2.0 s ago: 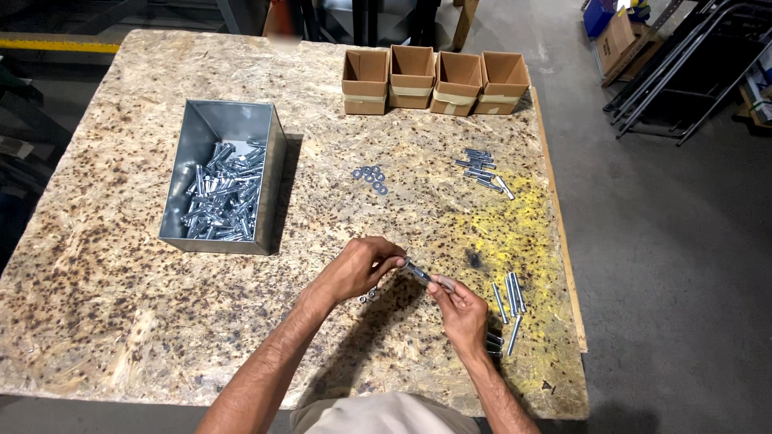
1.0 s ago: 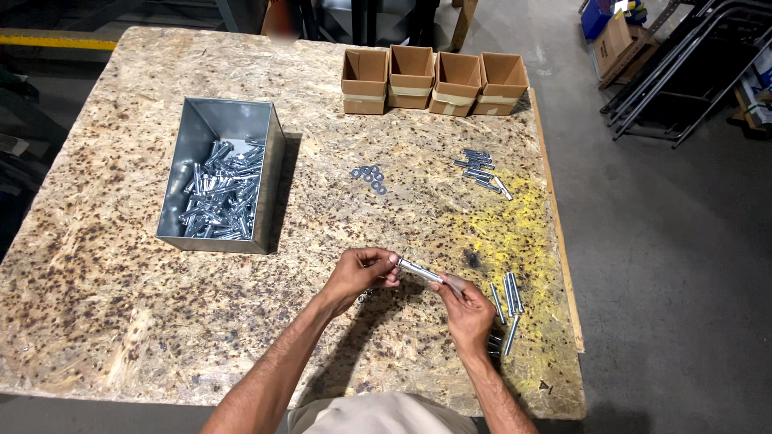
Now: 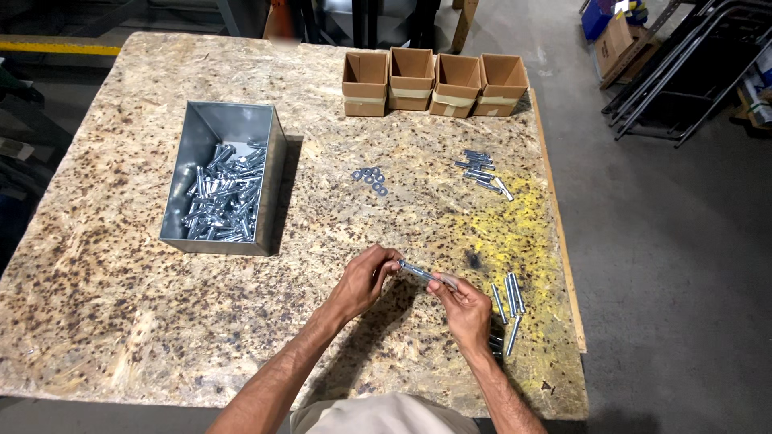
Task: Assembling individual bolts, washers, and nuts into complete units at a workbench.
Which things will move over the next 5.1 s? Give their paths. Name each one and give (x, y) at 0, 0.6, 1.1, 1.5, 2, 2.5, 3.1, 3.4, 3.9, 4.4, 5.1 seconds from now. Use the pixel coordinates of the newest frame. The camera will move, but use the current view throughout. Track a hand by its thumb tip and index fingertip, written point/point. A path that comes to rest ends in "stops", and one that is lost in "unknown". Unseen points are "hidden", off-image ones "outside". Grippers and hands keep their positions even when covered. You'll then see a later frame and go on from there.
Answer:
assembled sleeve anchor bolt: (417, 271) (394, 274) (208, 202) (207, 216) stops
metal anchor sleeve: (489, 187) (489, 187) (489, 187) (489, 187) (489, 187) (489, 187) (488, 186) (481, 195) (419, 277) (417, 309) (415, 286)
left hand: (395, 265)/(398, 263) (378, 280)/(384, 265) (220, 217)/(212, 210) (222, 231)/(225, 219) (288, 253)/(289, 224) (427, 311)/(442, 309) (416, 305)/(428, 303) (413, 297)/(426, 295) (403, 288)/(404, 269) (413, 317)/(412, 309) (416, 307)/(410, 295)
right hand: (432, 286)/(437, 274) (422, 279)/(420, 269) (470, 279)/(464, 270) (500, 280)/(491, 271) (482, 286)/(476, 270) (502, 229)/(502, 218) (490, 201)/(495, 194) (482, 209)/(486, 204) (431, 290)/(431, 275) (423, 309)/(425, 295) (490, 315)/(496, 314)

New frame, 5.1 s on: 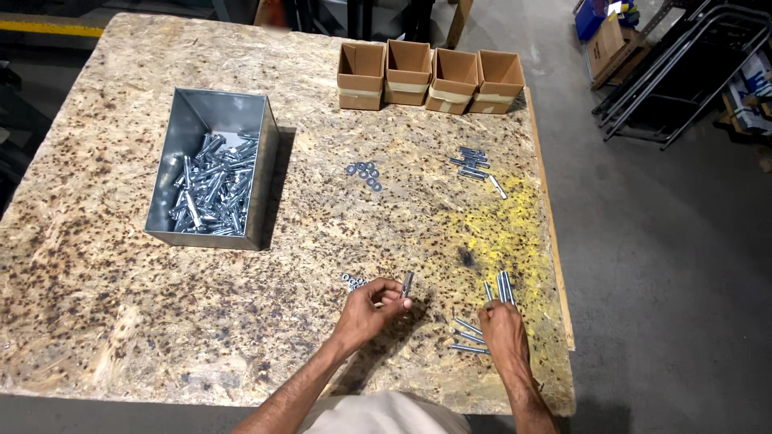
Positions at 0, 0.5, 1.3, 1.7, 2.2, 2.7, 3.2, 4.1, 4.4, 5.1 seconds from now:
metal anchor sleeve: (408, 285) (406, 281) (389, 256) (400, 266) (397, 265) (415, 274) (430, 257) (430, 250) (424, 257) (421, 269)
long threaded steel bolt: (489, 294) (487, 297) (409, 280) (410, 281) (397, 265) (415, 273) (429, 257) (429, 250) (423, 255) (420, 267)
flat steel washer: (378, 187) (378, 187) (378, 187) (378, 187) (378, 187) (378, 187) (378, 187) (401, 204) (413, 237) (413, 251)
left hand: (407, 305)/(402, 292) (406, 300)/(402, 290) (397, 272)/(392, 257) (405, 281)/(403, 271) (405, 279)/(405, 273) (410, 288)/(415, 275) (361, 202)/(368, 194) (396, 201)/(401, 203) (405, 241)/(408, 237) (407, 258)/(410, 249)
right hand: (480, 312)/(486, 311) (488, 306)/(493, 304) (419, 301)/(421, 291) (420, 297)/(420, 286) (415, 291)/(420, 268) (415, 298)/(414, 280) (426, 286)/(422, 275) (428, 276)/(422, 272) (425, 283)/(421, 275) (425, 291)/(427, 274)

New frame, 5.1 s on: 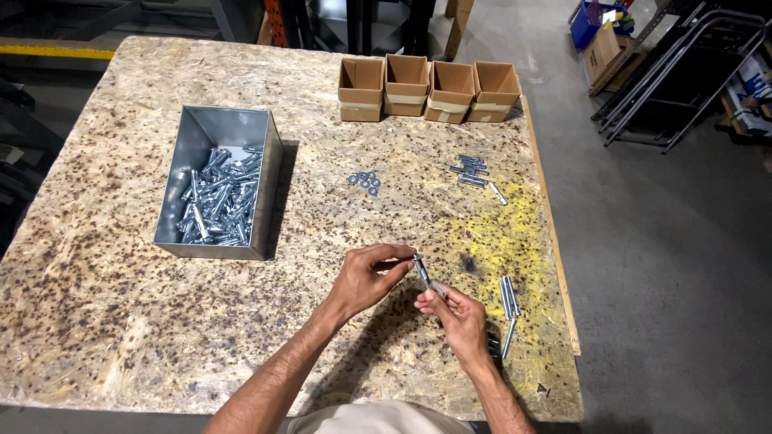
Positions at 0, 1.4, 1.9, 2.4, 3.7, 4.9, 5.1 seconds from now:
flat steel washer: (415, 257) (408, 252) hidden hidden (365, 249) (409, 257) (413, 256)
left hand: (410, 264)/(413, 255) (408, 265)/(411, 244) (355, 258)/(364, 244) (365, 264)/(372, 255) (369, 252)/(373, 243) (404, 255)/(407, 253) (403, 262)/(409, 259)

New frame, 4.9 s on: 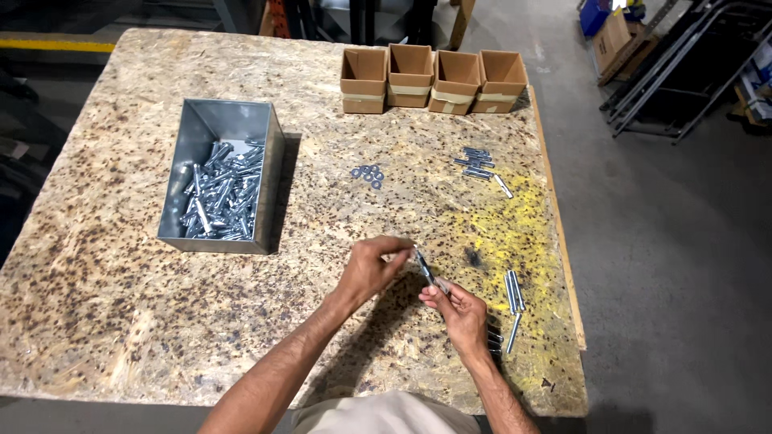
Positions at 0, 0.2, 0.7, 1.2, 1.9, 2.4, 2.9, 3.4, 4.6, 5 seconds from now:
left hand: (408, 249)/(411, 246) (407, 256)/(412, 253) (384, 246)/(399, 237) (343, 260)/(348, 248) (400, 248)/(402, 244) (405, 257)/(406, 254) (387, 266)/(407, 267) (391, 264)/(405, 263) (401, 266)/(406, 262) (403, 273)/(407, 260)

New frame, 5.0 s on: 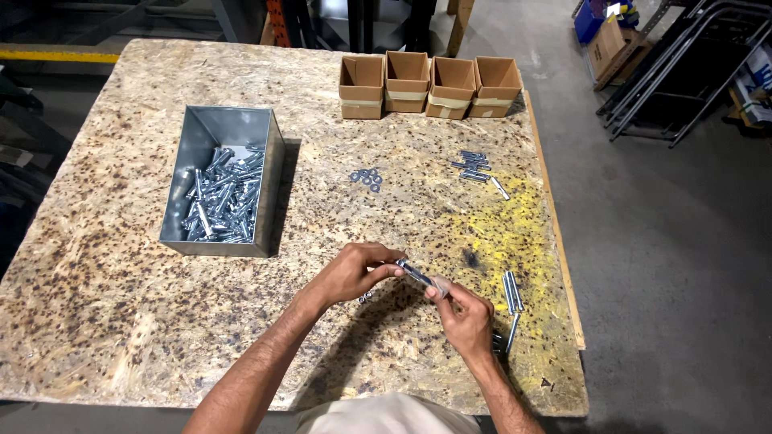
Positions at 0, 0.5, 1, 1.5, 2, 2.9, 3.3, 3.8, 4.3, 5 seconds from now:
metal anchor sleeve: (417, 275) (419, 274) (416, 272) (409, 278) (208, 199) hidden hidden hidden hidden hidden
long threaded steel bolt: (416, 274) (417, 272) (412, 270) (404, 278) (207, 198) hidden hidden hidden hidden hidden
flat steel washer: (403, 263) (404, 261) (395, 259) (385, 280) hidden hidden hidden hidden hidden hidden
steel hex nut: (399, 262) (401, 259) (392, 257) (381, 280) hidden hidden hidden hidden hidden hidden
long threaded steel bolt: (508, 294) (508, 294) (508, 294) (508, 294) (508, 294) (508, 294) (508, 288) (489, 293) (472, 292) (428, 302)
left hand: (402, 271)/(406, 259) (397, 264)/(403, 255) (393, 264)/(393, 253) (383, 288)/(390, 273) (227, 198)/(217, 191) (276, 240)/(288, 220) (402, 313)/(408, 312) (401, 312)/(390, 319) (410, 337)/(394, 351) (391, 335)/(394, 337)
right hand: (433, 295)/(435, 279) (432, 294)/(436, 276) (433, 293)/(438, 278) (424, 286)/(430, 270) (442, 292)/(442, 276) (518, 304)/(520, 294) (506, 306)/(506, 299) (502, 307)/(501, 297) (470, 306)/(476, 288) (438, 311)/(439, 299)

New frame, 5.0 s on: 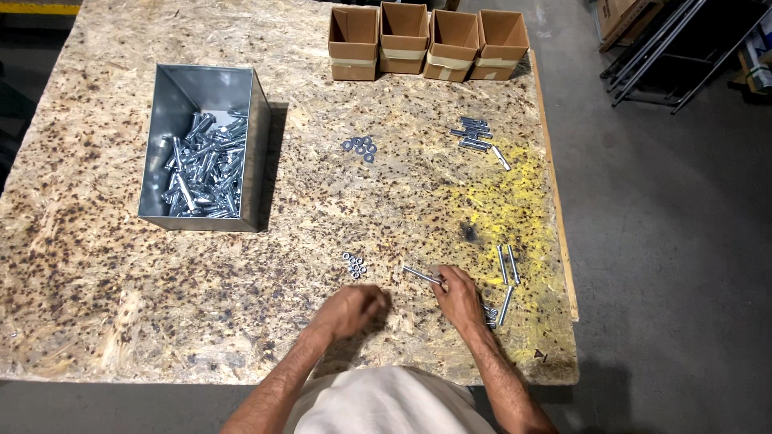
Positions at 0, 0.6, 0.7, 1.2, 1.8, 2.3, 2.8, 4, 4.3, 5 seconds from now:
steel hex nut: hidden hidden hidden (369, 267) (374, 281) (378, 289) stops
left hand: (384, 310)/(387, 311) (346, 294)/(350, 272) (350, 292)/(355, 270) (360, 286)/(370, 284) (364, 303)/(370, 286) (360, 304)/(368, 285) (361, 306)/(366, 292) (360, 304)/(366, 291) (363, 303)/(368, 290) (359, 296)/(368, 291)
right hand: (431, 284)/(432, 272) (447, 281)/(447, 270) (442, 277)/(445, 271) (434, 288)/(438, 277) (438, 290)/(442, 282) (441, 283)/(443, 275) (446, 284)/(440, 279) (439, 282)/(429, 278) stops

